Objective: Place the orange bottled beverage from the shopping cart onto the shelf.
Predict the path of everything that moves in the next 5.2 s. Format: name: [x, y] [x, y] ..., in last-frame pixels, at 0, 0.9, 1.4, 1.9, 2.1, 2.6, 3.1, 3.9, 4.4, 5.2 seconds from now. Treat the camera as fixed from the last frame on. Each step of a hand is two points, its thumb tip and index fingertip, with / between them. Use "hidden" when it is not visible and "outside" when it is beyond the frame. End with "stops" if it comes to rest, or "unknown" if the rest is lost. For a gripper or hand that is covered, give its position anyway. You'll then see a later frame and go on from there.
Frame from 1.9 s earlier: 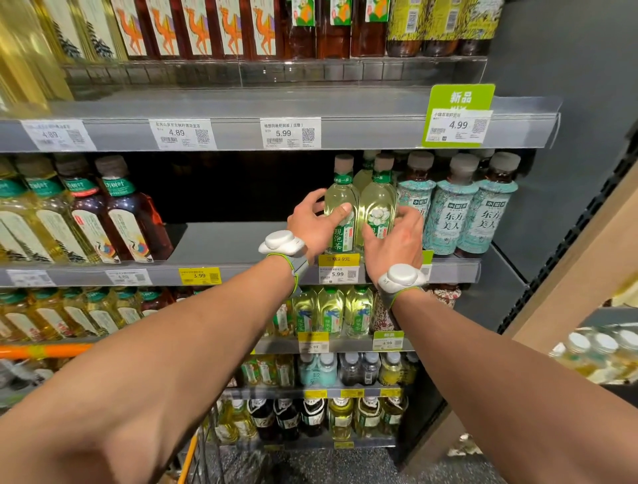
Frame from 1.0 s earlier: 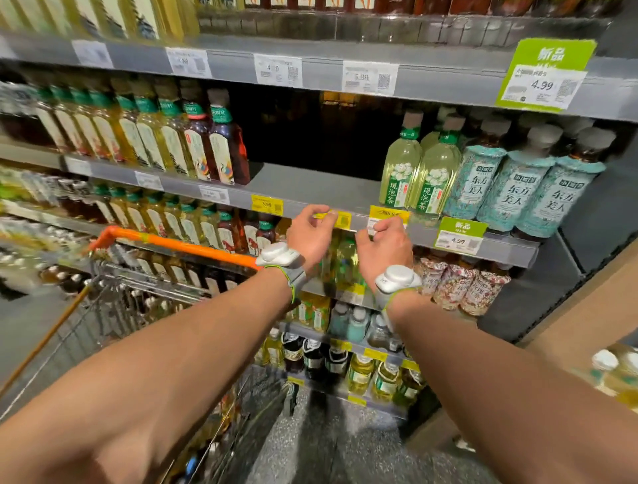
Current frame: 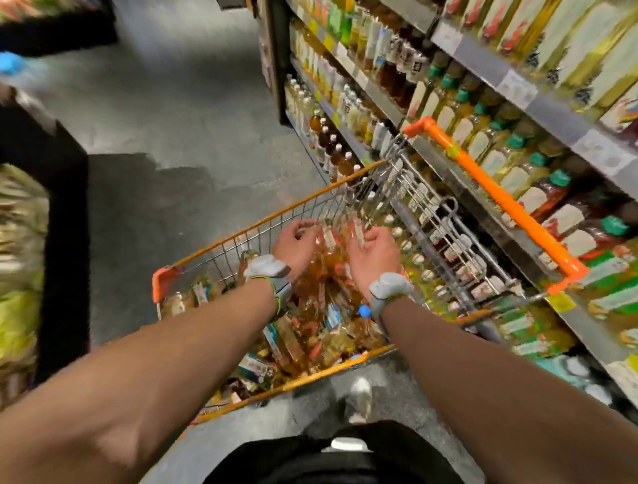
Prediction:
orange tea bottle: hidden [284, 264] [288, 265] [299, 267] [299, 266] [370, 211] [601, 256] outside outside outside
orange tea bottle: hidden [309, 250] [308, 250] [320, 256] [323, 257] [398, 217] [634, 286] outside outside outside
left hand: [318, 225]/[318, 222] [288, 252]/[289, 247] [291, 257]/[279, 259] [306, 261]/[287, 266] [309, 262]/[287, 270] [382, 216]/[374, 206] outside/[593, 238] outside outside outside
right hand: [354, 236]/[366, 240] [311, 250]/[320, 246] [300, 259]/[316, 240] [307, 267]/[328, 254] [308, 264]/[335, 250] [379, 218]/[405, 210] outside/[633, 267] outside outside outside

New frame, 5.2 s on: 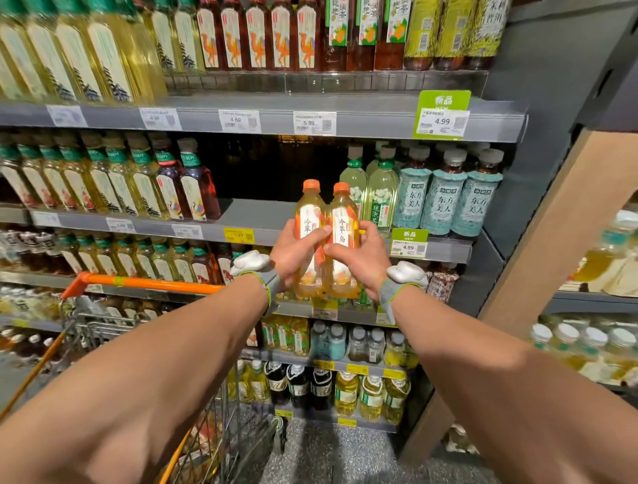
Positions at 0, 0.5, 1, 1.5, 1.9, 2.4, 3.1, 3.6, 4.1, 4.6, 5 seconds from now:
orange tea bottle: [311, 237] [283, 188] [288, 186] [289, 185] [299, 186] [302, 186] [303, 185] [305, 185] [303, 185] stops
orange tea bottle: [342, 240] [315, 190] [314, 187] [317, 186] [324, 187] stops
left hand: [329, 230]/[315, 225] [296, 198]/[281, 173] [295, 191]/[276, 175] [298, 192]/[276, 192] [306, 189]/[284, 193] [311, 190]/[291, 193] [316, 172]/[289, 166] [328, 177]/[290, 163] [303, 175]/[283, 160] [280, 251]/[279, 250] [202, 313]/[202, 317]
right hand: [323, 246]/[349, 226] [295, 206]/[319, 175] [292, 195]/[317, 178] [294, 194]/[322, 186] [318, 192]/[333, 186] [326, 199]/[335, 187] [349, 175]/[362, 168] [349, 166]/[361, 173] [347, 174]/[367, 167] [314, 241]/[322, 245] [232, 306]/[240, 312]

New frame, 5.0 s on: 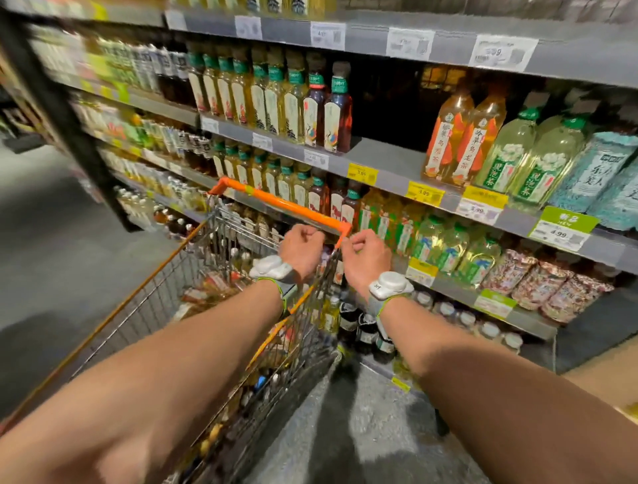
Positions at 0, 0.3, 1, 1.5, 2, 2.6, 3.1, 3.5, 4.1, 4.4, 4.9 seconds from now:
orange tea bottle: hidden hidden hidden [194, 297] [192, 300] [202, 282] [241, 255] [321, 254] [435, 278] [452, 282] [451, 257]
orange tea bottle: hidden hidden hidden [229, 318] [229, 318] [224, 283] [267, 249] [354, 249] [479, 289] [501, 292] [489, 269]
left hand: [318, 233]/[316, 237] [230, 244]/[235, 254] [190, 281]/[199, 274] [202, 322]/[215, 292] [205, 315]/[213, 293] [207, 261]/[203, 260] [239, 203]/[243, 233] [336, 204]/[331, 236] [460, 232]/[460, 254] [478, 253]/[480, 265] [498, 230]/[470, 243]
right hand: [345, 235]/[349, 243] [258, 253]/[267, 253] [215, 279]/[225, 283] [216, 327]/[232, 310] [218, 331]/[234, 312] [214, 281]/[234, 258] [256, 233]/[280, 219] [351, 226]/[365, 218] [508, 238]/[514, 231] [541, 232]/[535, 270] [551, 224]/[521, 251]

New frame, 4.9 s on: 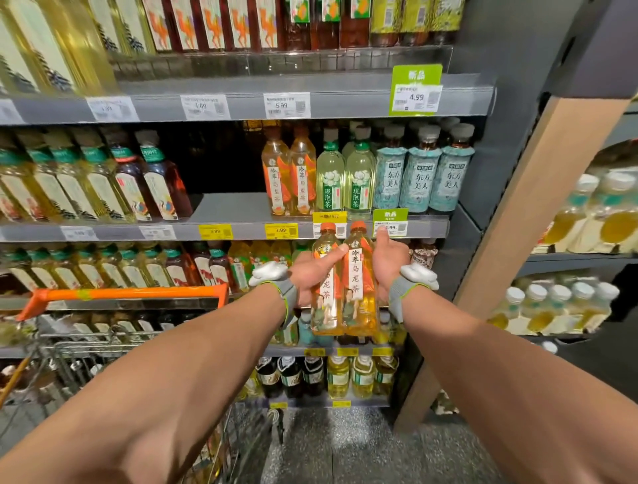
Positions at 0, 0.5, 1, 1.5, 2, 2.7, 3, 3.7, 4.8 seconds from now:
orange tea bottle: [327, 281] [295, 254] [244, 181] [253, 174] stops
orange tea bottle: [359, 279] [326, 255] [299, 192] [299, 183] [304, 184] [303, 176] [306, 173] [308, 174] [304, 178]
left hand: [351, 246]/[337, 261] [312, 215]/[300, 234] [257, 170]/[234, 156] [263, 158]/[243, 149] [264, 158]/[241, 156] [263, 181]/[278, 146] [263, 181]/[278, 147] [266, 182]/[277, 148] [264, 277]/[263, 260]
right hand: [384, 226]/[374, 255] [307, 210]/[321, 223] [273, 169]/[306, 156] [274, 157]/[302, 147] [282, 162]/[309, 148] [280, 153]/[301, 140] [283, 158]/[302, 140] [287, 160]/[312, 145] [289, 259]/[298, 258]

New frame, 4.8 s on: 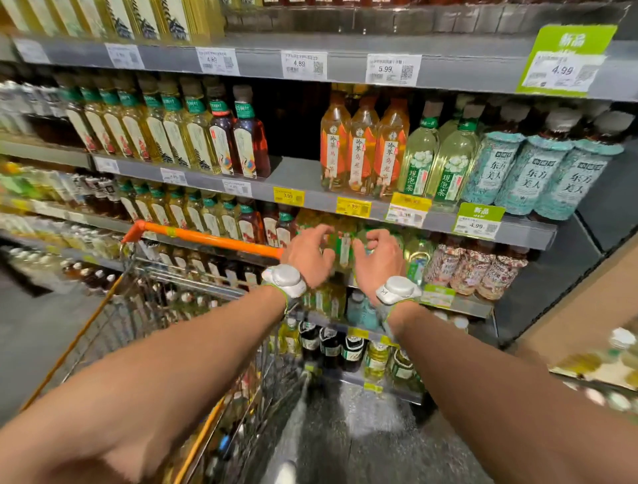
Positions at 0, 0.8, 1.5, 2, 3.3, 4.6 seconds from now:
orange tea bottle: hidden hidden [190, 339] [194, 344] [191, 341] [280, 290]
orange tea bottle: hidden hidden hidden [232, 355] [218, 339] [313, 300]
left hand: [330, 250]/[331, 233] [179, 300]/[185, 288] [175, 348]/[174, 339] [187, 352]/[173, 345] [198, 332]/[179, 336] [284, 288]/[282, 291]
right hand: [358, 238]/[367, 238] [206, 286]/[219, 281] [208, 337]/[219, 330] [213, 356]/[221, 346] [211, 344]/[222, 339] [306, 293]/[308, 290]

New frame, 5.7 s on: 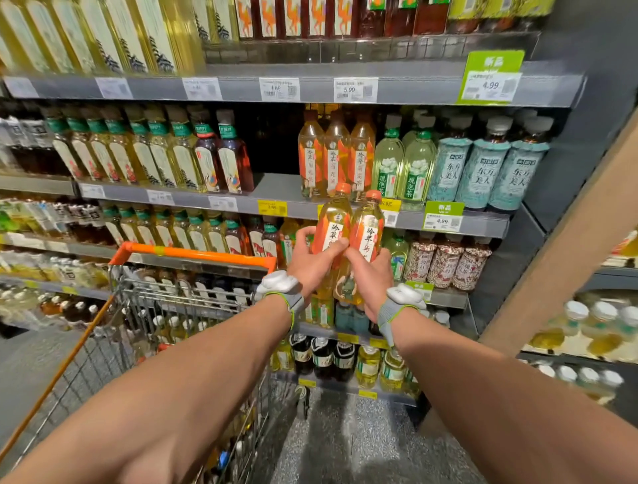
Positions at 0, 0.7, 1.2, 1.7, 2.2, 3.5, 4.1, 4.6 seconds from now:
orange tea bottle: [330, 237] [311, 190] [299, 166] [297, 159] [297, 152] [310, 151] stops
orange tea bottle: [362, 245] [343, 192] [348, 170] [342, 158] [340, 161] [359, 153] stops
left hand: [346, 238]/[325, 232] [325, 199]/[311, 189] [309, 177]/[300, 172] [308, 168]/[300, 165] [309, 161]/[299, 154] [323, 161]/[304, 152] [327, 170]/[299, 153] [292, 207]/[290, 211]
right hand: [345, 244]/[367, 249] [325, 206]/[354, 193] [328, 182]/[348, 185] [323, 169]/[343, 172] [321, 173]/[346, 166] [338, 161]/[348, 159] [350, 162]/[370, 142] [322, 205]/[328, 202]

